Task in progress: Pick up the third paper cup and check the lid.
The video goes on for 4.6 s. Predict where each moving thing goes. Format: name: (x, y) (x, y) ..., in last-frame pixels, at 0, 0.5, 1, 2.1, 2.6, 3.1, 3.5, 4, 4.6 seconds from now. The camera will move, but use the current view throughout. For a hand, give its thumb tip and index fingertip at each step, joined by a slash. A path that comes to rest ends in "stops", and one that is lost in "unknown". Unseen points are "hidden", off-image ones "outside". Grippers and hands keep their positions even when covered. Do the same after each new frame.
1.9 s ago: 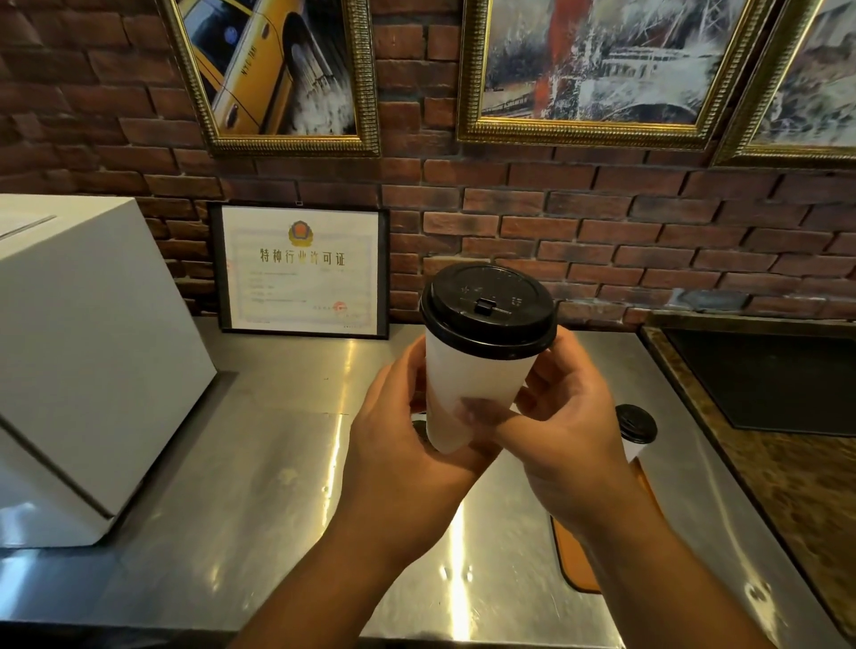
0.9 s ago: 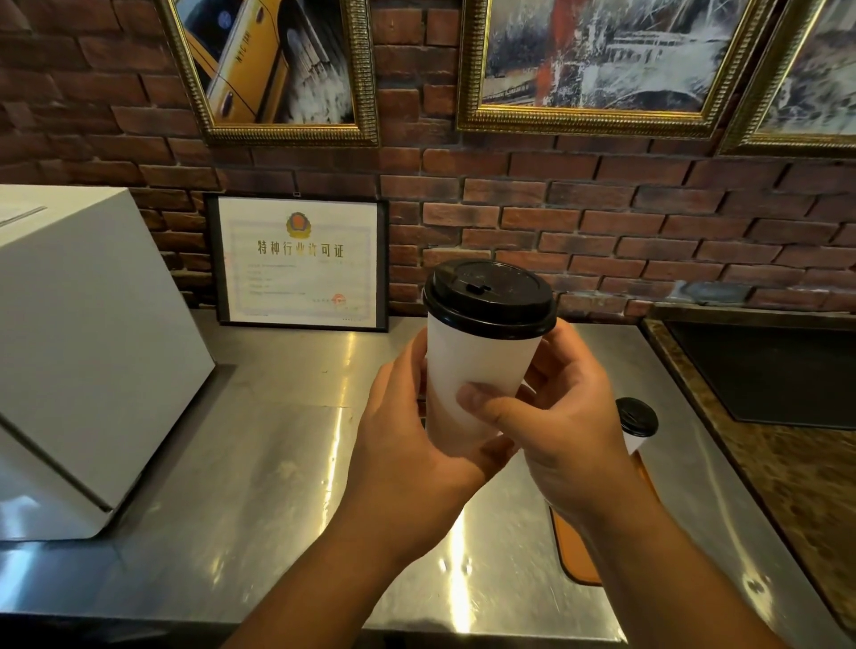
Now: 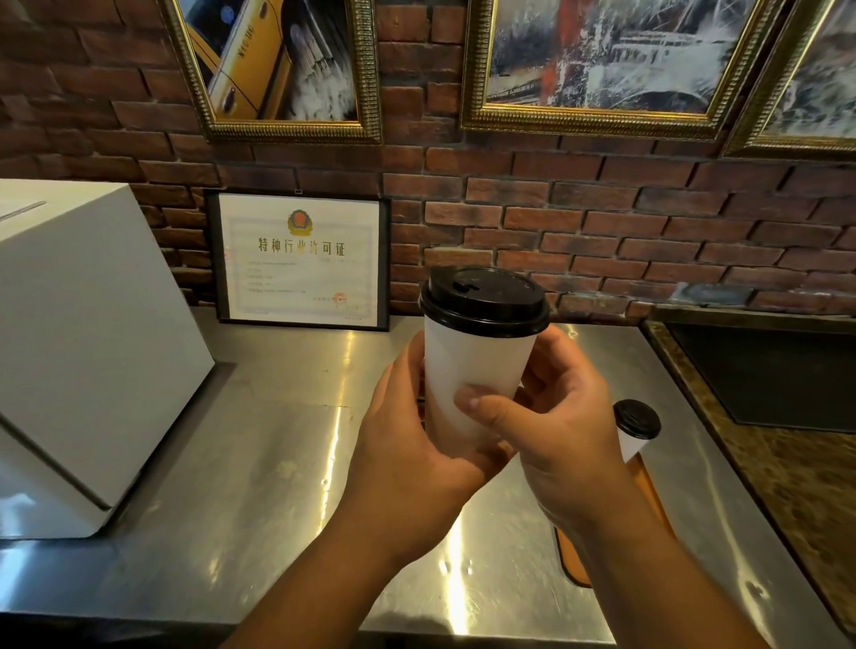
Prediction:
white paper cup with black lid: (477, 360) (478, 360) (476, 361) (487, 369) (491, 374) (488, 384) (476, 388) (474, 392) (467, 388)
left hand: (515, 448)/(453, 337) (518, 452)/(457, 338) (519, 446)/(448, 333) (518, 447)/(474, 350) (514, 460)/(469, 367) (517, 463)/(469, 368) (516, 470)/(461, 368) (517, 478)/(454, 369) (510, 478)/(439, 365)
right hand: (465, 400)/(504, 312) (459, 400)/(504, 315) (463, 410)/(504, 318) (459, 434)/(510, 332) (462, 439)/(513, 337) (462, 443)/(511, 346) (451, 445)/(496, 349) (450, 447)/(500, 346) (449, 434)/(493, 338)

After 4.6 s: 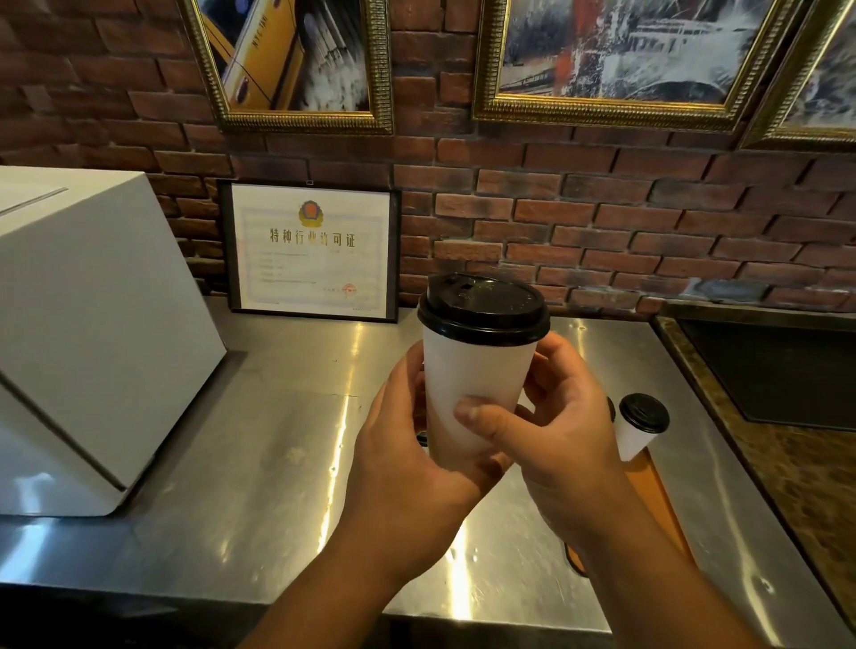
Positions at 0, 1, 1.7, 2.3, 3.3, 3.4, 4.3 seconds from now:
white paper cup with black lid: (477, 369) (485, 355) (483, 351) (482, 346) (491, 348) (491, 349) (485, 353)
left hand: (518, 460)/(450, 347) (532, 440)/(438, 322) (534, 442)/(450, 329) (527, 423)/(447, 321) (526, 425)/(453, 317) (523, 421)/(455, 320) (514, 426)/(464, 329)
right hand: (460, 412)/(504, 321) (474, 388)/(504, 313) (471, 391)/(517, 305) (472, 393)/(510, 306) (470, 394)/(513, 314) (472, 396)/(516, 313) (463, 414)/(507, 321)

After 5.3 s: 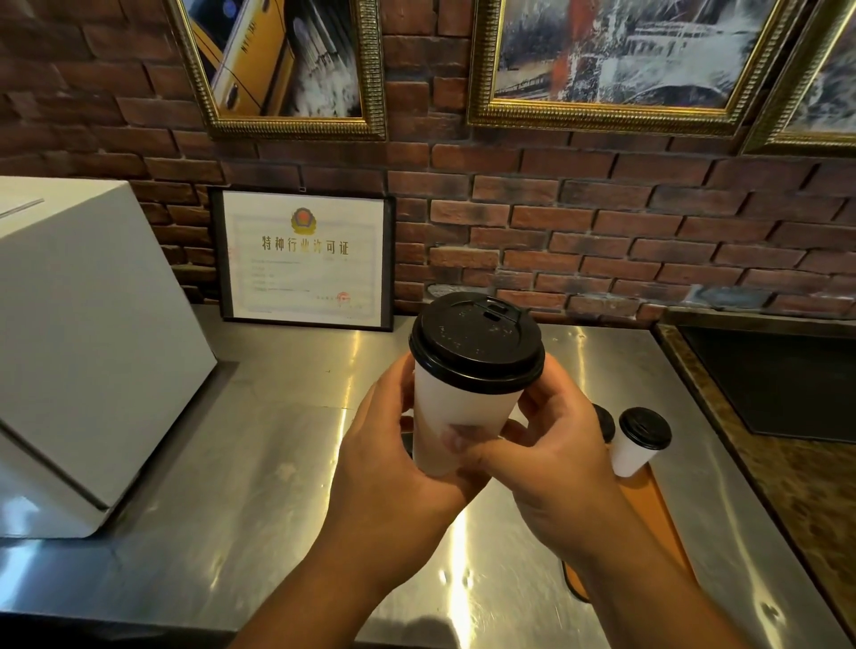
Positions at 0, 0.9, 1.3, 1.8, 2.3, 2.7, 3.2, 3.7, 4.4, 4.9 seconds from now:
left hand: (494, 466)/(441, 359) (513, 470)/(440, 347) (512, 465)/(438, 343) (521, 462)/(445, 344) (520, 466)/(440, 345) (522, 469)/(441, 347) (523, 472)/(433, 354) (523, 465)/(443, 347) (513, 454)/(439, 341) (508, 447)/(444, 343)
right hand: (443, 448)/(491, 347) (448, 439)/(488, 338) (450, 427)/(489, 334) (448, 424)/(489, 336) (437, 427)/(492, 339) (445, 422)/(494, 338) (443, 420)/(497, 340) (445, 415)/(496, 334) (451, 403)/(486, 329) (447, 430)/(478, 337)

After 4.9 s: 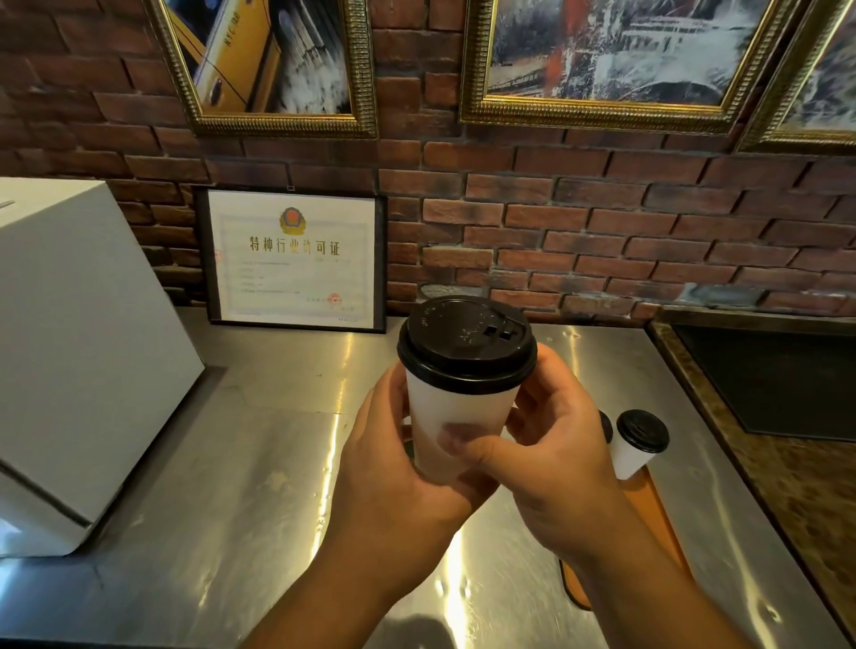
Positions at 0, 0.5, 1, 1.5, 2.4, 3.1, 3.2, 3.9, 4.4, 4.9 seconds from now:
white paper cup with black lid: (461, 391) (456, 388) (460, 387) (470, 396) (478, 407) (466, 426) (472, 433) (491, 461) (503, 471) (510, 480)
left hand: (512, 473)/(441, 360) (503, 463)/(443, 357) (506, 457)/(448, 365) (519, 473)/(454, 363) (511, 470)/(459, 369) (515, 484)/(442, 373) (523, 495)/(448, 379) (540, 546)/(467, 411) (549, 554)/(482, 413) (564, 569)/(494, 411)
right hand: (445, 451)/(477, 351) (435, 449)/(474, 346) (436, 444)/(478, 342) (451, 448)/(493, 342) (468, 446)/(505, 349) (527, 415)/(511, 345) (567, 370)/(512, 334) (559, 384)/(507, 368) (593, 324)/(483, 338) (584, 332)/(477, 364)

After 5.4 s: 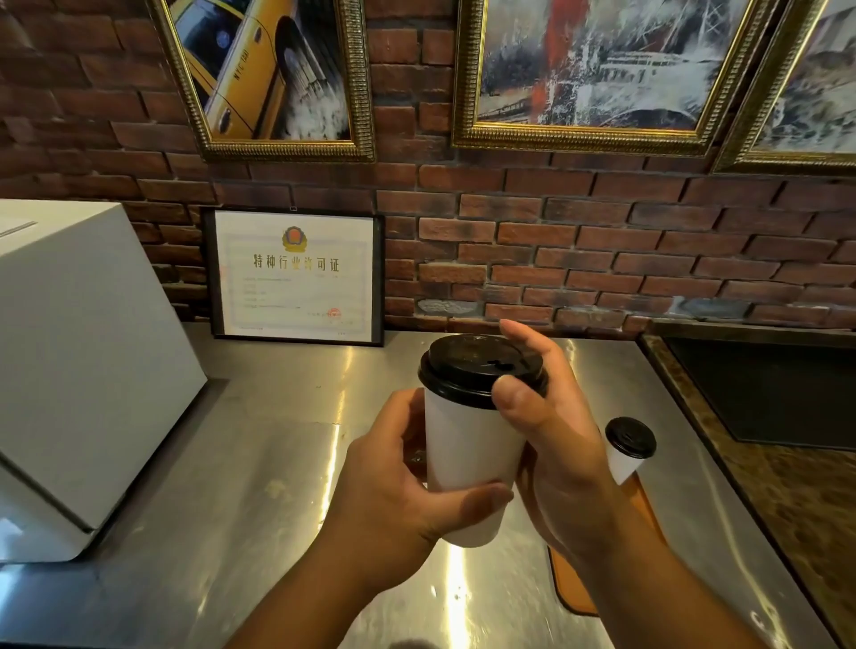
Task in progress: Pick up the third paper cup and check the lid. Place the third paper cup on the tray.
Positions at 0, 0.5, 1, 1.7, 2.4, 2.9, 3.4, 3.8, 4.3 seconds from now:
white paper cup with black lid: (476, 439) (481, 446) (472, 437) (498, 449) (548, 499) (593, 494) stops
left hand: (518, 498)/(456, 391) (517, 498)/(457, 399) (506, 485)/(447, 391) (521, 503)/(477, 415) (554, 549)/(508, 470) (424, 578)/(374, 534) (440, 604)/(373, 538) (441, 604)/(371, 539) (430, 602)/(377, 542)
right hand: (483, 390)/(495, 320) (481, 406)/(519, 322) (471, 416)/(497, 335) (494, 461)/(506, 394) (538, 528)/(551, 460) (581, 508)/(593, 464) (575, 507)/(589, 464) (579, 514)/(591, 468) (593, 532)/(600, 494)

